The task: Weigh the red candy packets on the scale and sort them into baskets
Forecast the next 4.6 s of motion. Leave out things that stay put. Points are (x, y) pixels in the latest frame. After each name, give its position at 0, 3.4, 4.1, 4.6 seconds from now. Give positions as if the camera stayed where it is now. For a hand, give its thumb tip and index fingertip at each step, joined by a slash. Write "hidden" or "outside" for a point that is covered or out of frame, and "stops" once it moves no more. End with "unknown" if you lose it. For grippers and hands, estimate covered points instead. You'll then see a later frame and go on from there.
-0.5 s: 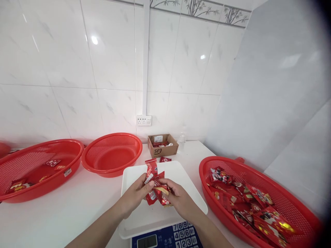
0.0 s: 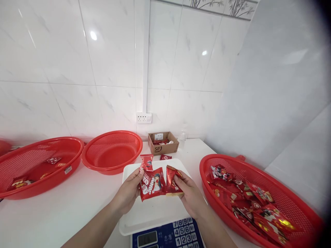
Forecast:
large red candy packet with colorful print: hidden (191, 166) (164, 180) (161, 182)
bunch of red candy packets: (152, 181) (111, 158) stops
red and yellow snack packet: (174, 181) (123, 154) stops
left hand: (146, 170)/(149, 168) (146, 210)/(152, 203) (174, 225)/(174, 196) (164, 222)/(170, 193)
right hand: (174, 175)/(168, 171) (202, 164)/(195, 161) (178, 194)/(166, 180) (175, 197)/(165, 185)

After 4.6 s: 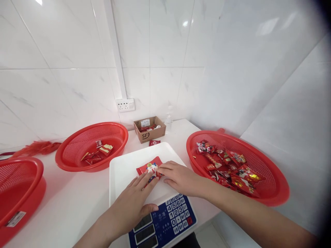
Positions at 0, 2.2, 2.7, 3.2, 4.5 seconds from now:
large red candy packet with colorful print: (150, 169) (132, 164) stops
long red and gold candy bar: hidden hidden hidden (198, 138) (152, 184)
right hand: (164, 180)/(154, 171) (223, 182)/(210, 163) (215, 163)/(210, 154) (200, 156)/(195, 146) (163, 182)/(153, 170)

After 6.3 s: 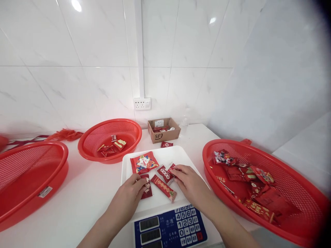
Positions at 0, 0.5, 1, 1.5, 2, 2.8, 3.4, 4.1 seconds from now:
small dark red candy packet: (145, 187) (150, 187) (151, 187) (151, 185) (151, 191) (151, 191) hidden hidden
long red and gold candy bar: (163, 187) (163, 187) (163, 187) (164, 187) (161, 187) (157, 187) (158, 192) (158, 196)
left hand: (142, 185)/(149, 183) (150, 186)/(151, 169) (153, 180)/(152, 165) (160, 186)/(154, 167) (151, 181)/(154, 167) (162, 191)/(156, 164) (168, 188)/(163, 163) (173, 186)/(170, 164)
right hand: (177, 178)/(168, 171) (175, 181)/(169, 168) (175, 179)/(169, 169) (173, 178)/(168, 168) (169, 189)/(167, 166) (165, 192)/(163, 171) (170, 185)/(165, 170) (174, 184)/(166, 170)

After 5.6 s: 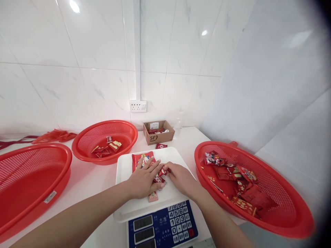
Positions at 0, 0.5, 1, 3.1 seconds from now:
right hand: (170, 173)/(163, 172) (166, 173)/(158, 173) (184, 174)/(179, 165) unknown

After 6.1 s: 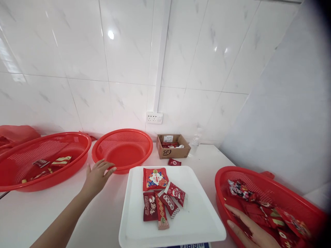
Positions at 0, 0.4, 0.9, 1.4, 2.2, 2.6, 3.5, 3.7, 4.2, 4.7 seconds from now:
large red candy packet with colorful print: (155, 178) (155, 178) (155, 178) (155, 178) (155, 178) (155, 178) (177, 199) (173, 201) (169, 212) (165, 212)
long red and gold candy bar: (161, 210) (161, 210) (162, 216) (157, 210) hidden hidden (130, 161) stops
left hand: (116, 169)/(116, 168) (134, 182)/(134, 167) (167, 243)/(173, 211) outside/(164, 231) (137, 187)/(141, 189) (145, 168)/(144, 163) (184, 206)/(182, 180) (183, 214)/(178, 183) (175, 229)/(178, 194) (173, 230)/(175, 198)

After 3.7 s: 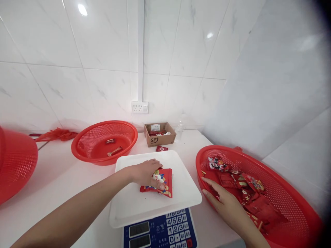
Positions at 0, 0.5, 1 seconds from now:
large red candy packet with colorful print: (158, 181) (154, 191) (151, 191)
left hand: (166, 191)/(163, 166) (159, 204)/(163, 175) (157, 204)/(160, 179)

